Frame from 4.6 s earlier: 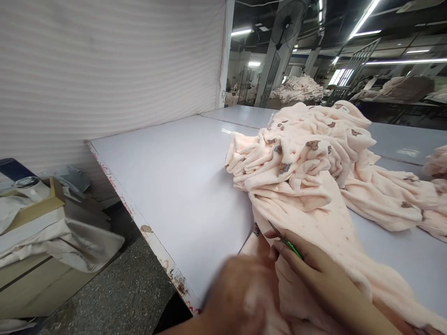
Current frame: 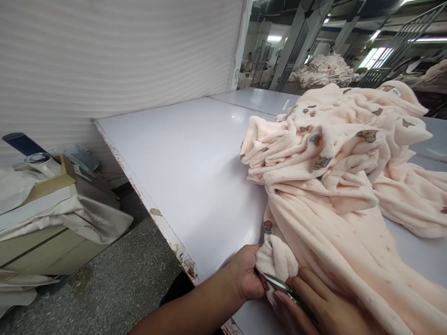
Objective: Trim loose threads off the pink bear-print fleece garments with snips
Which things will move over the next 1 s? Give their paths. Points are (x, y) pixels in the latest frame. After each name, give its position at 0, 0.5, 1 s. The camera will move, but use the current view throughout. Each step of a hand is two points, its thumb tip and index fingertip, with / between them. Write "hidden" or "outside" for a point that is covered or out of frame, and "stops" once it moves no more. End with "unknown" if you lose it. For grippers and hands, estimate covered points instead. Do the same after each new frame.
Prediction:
pink bear-print fleece garment: (335, 256) (323, 269) (338, 270)
left hand: (282, 248)/(298, 257) (230, 253)/(243, 257) (337, 334)/(337, 306)

